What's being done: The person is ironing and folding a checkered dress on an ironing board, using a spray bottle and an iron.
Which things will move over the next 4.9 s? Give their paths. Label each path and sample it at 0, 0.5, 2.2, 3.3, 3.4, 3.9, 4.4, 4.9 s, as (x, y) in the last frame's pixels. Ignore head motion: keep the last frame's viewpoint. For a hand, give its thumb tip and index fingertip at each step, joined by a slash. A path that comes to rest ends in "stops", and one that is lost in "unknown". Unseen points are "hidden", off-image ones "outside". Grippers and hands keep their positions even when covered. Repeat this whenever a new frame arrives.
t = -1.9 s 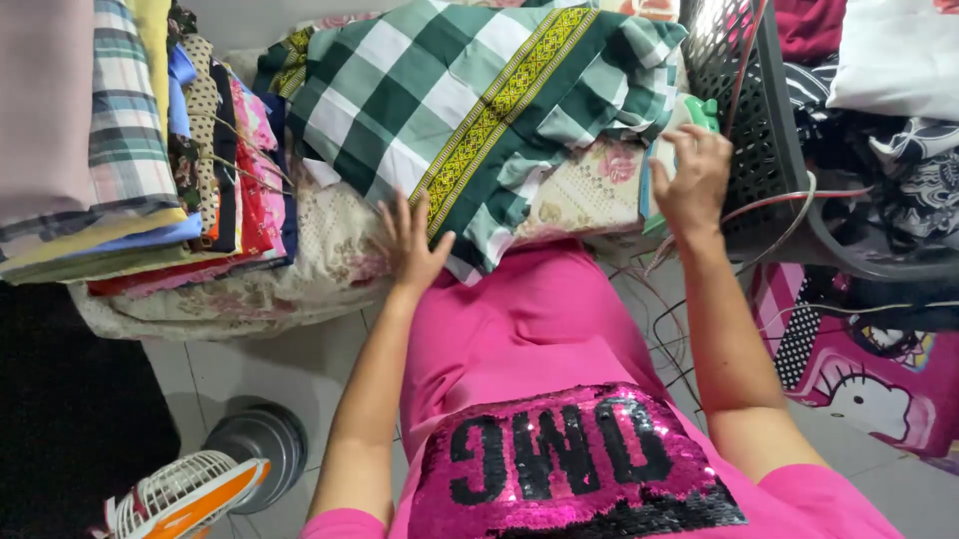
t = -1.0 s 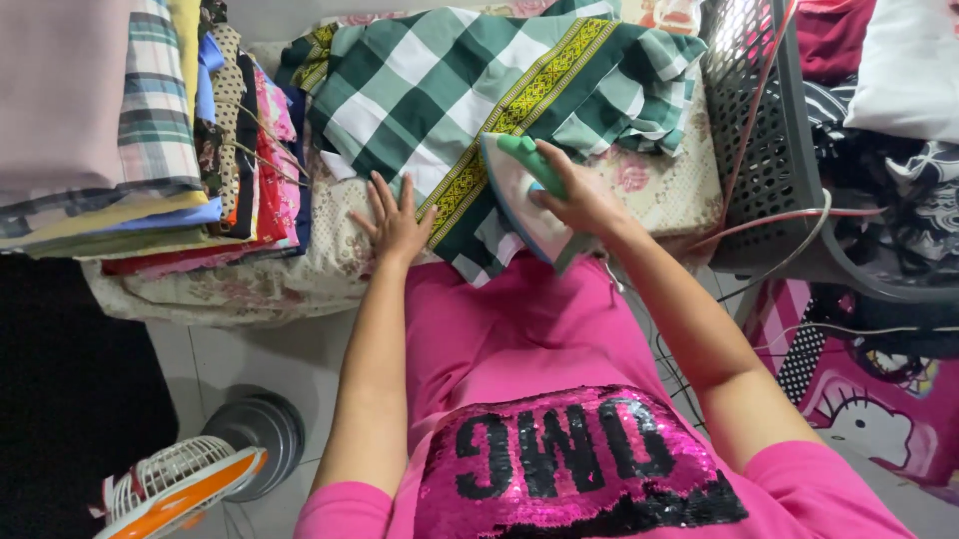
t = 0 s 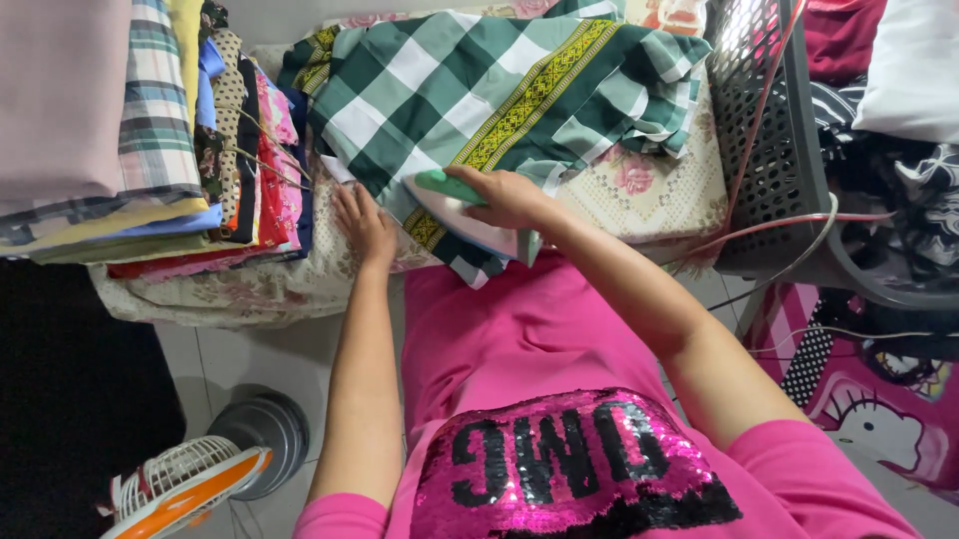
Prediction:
green and white checkered dress: (479, 120) (479, 120) (466, 135) (463, 148) (457, 143) (450, 151) (461, 166) (485, 173)
green and white iron: (477, 214) (468, 242) (617, 249) (680, 202) (669, 210) (692, 164) (715, 143) (715, 143)
left hand: (382, 213)/(357, 185) (379, 221)/(349, 189) (329, 283)/(337, 276) (456, 233)/(458, 228) (414, 236)/(420, 226) (416, 306)/(434, 278) (407, 252)/(371, 218) (419, 277)/(425, 278)
right hand: (467, 214)/(445, 169) (459, 243)/(436, 200) (599, 246)/(598, 192) (650, 203)/(676, 157) (634, 216)/(655, 166) (673, 158)/(709, 112) (538, 216)/(534, 171) (593, 309)/(576, 282)

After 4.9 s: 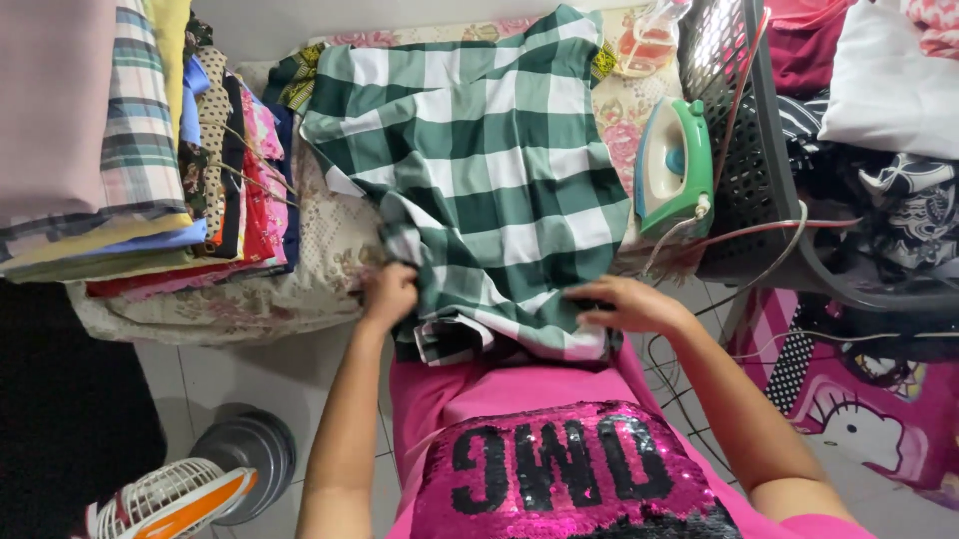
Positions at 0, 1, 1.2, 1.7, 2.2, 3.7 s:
green and white checkered dress: (472, 187) (489, 205) (486, 210) (503, 219) (526, 238) (434, 133)
left hand: (408, 290)/(415, 291) (429, 259)/(400, 229) (414, 319)/(409, 295) (438, 280)/(443, 280) (279, 313)/(266, 269) (76, 241)/(36, 221)
right hand: (580, 319)/(564, 292) (574, 252)/(581, 228) (540, 238)/(564, 217) (630, 232)/(622, 239) (752, 220)/(764, 195) (878, 168)/(871, 151)

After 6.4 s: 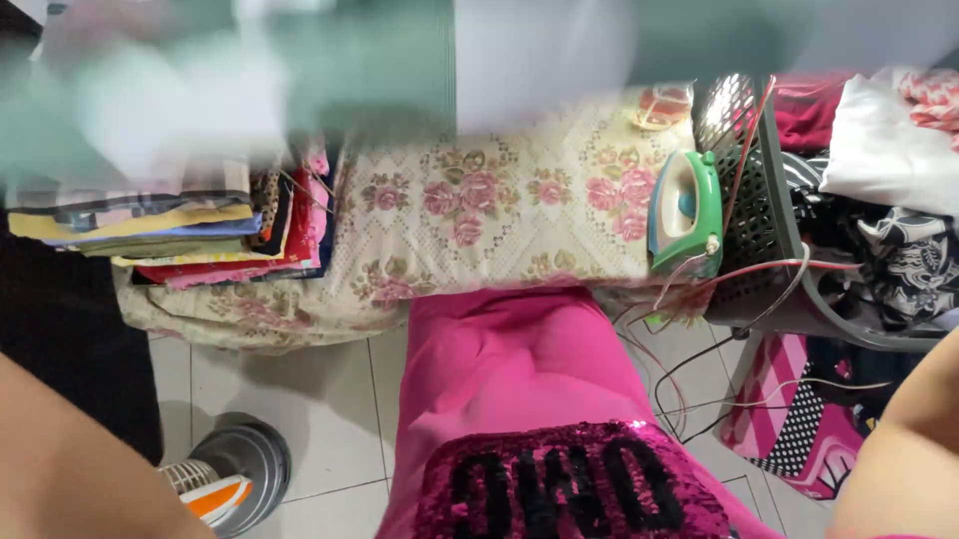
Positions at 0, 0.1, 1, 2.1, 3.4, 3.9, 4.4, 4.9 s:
green and white checkered dress: (450, 60) (478, 141) (500, 262) (488, 224) (494, 231) (498, 229) (494, 230) (505, 265)
left hand: (57, 252)/(58, 231) (93, 280)/(93, 259) (344, 401)/(355, 381) (316, 142)/(288, 127) (399, 211)/(376, 194) (367, 267)/(342, 250) (405, 355)/(380, 352) (388, 430)/(371, 420)

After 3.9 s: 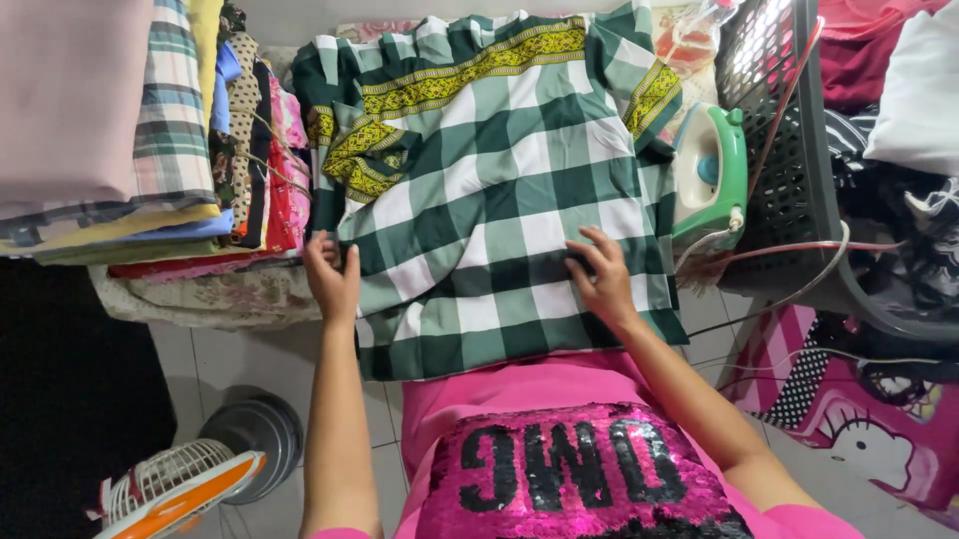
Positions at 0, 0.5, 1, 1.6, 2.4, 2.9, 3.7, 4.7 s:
green and white checkered dress: (494, 202) (491, 201) (503, 239) (495, 227) (508, 225) (497, 214) (497, 210) (505, 224)
left hand: (355, 250)/(325, 234) (401, 339)/(376, 336) (388, 418)/(371, 406) (400, 191)/(382, 169) (371, 120)/(366, 114) (370, 131)/(345, 101) (325, 127)/(339, 128) (379, 102)/(377, 66)
right hand: (568, 262)/(566, 244) (638, 323)/(674, 298) (683, 392)/(666, 388) (519, 271)/(514, 214) (605, 102)/(610, 90) (528, 149)/(534, 107) (505, 182)/(508, 154) (509, 179)/(512, 157)

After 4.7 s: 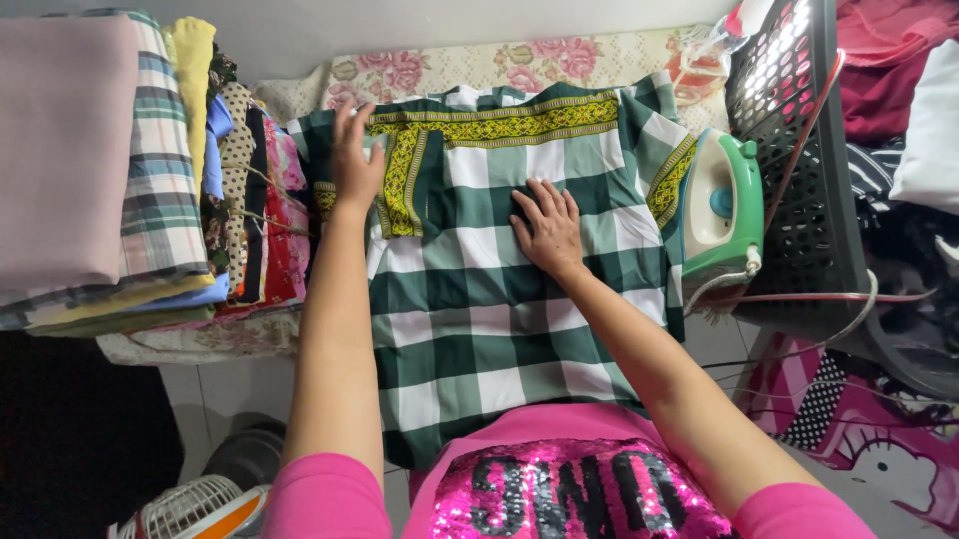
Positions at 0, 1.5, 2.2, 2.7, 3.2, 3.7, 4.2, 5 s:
left hand: (377, 140)/(374, 106) (383, 230)/(366, 235) (366, 258)/(375, 244) (424, 215)/(408, 176) (430, 211)/(405, 173) (431, 211)/(405, 172) (431, 212)/(405, 176) (547, 180)/(539, 149)
right hand: (513, 217)/(515, 194) (496, 208)/(494, 192) (410, 183)/(408, 176) (681, 143)/(692, 101) (681, 101)/(686, 98) (604, 145)/(608, 128) (572, 237)/(584, 219) (614, 239)/(610, 215)

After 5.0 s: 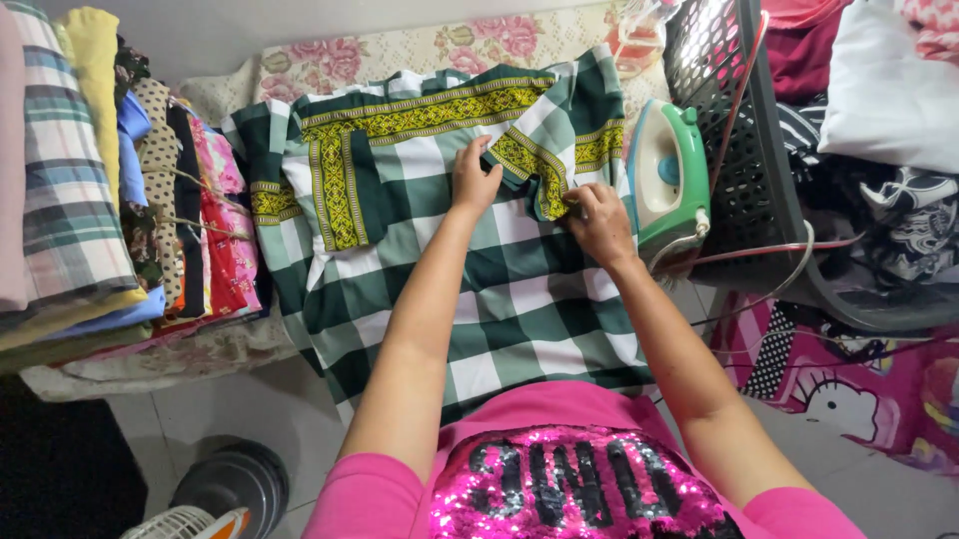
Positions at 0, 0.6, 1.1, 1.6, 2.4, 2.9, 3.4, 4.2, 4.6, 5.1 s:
left hand: (501, 166)/(489, 135) (487, 150)/(483, 117) (527, 176)/(521, 135) (475, 203)/(472, 166) (301, 155)/(305, 132) (284, 152)/(259, 142) (281, 147)/(237, 114) (335, 245)/(337, 216) (345, 259)/(303, 224) (350, 356)/(302, 340)
right hand: (571, 219)/(565, 195) (590, 200)/(578, 190) (536, 113)/(543, 113) (540, 121)/(533, 116) (593, 102)/(581, 84) (569, 108)/(587, 86) (586, 65)/(594, 43) (554, 158)/(551, 148) (533, 212)/(541, 173) (586, 308)/(598, 275)

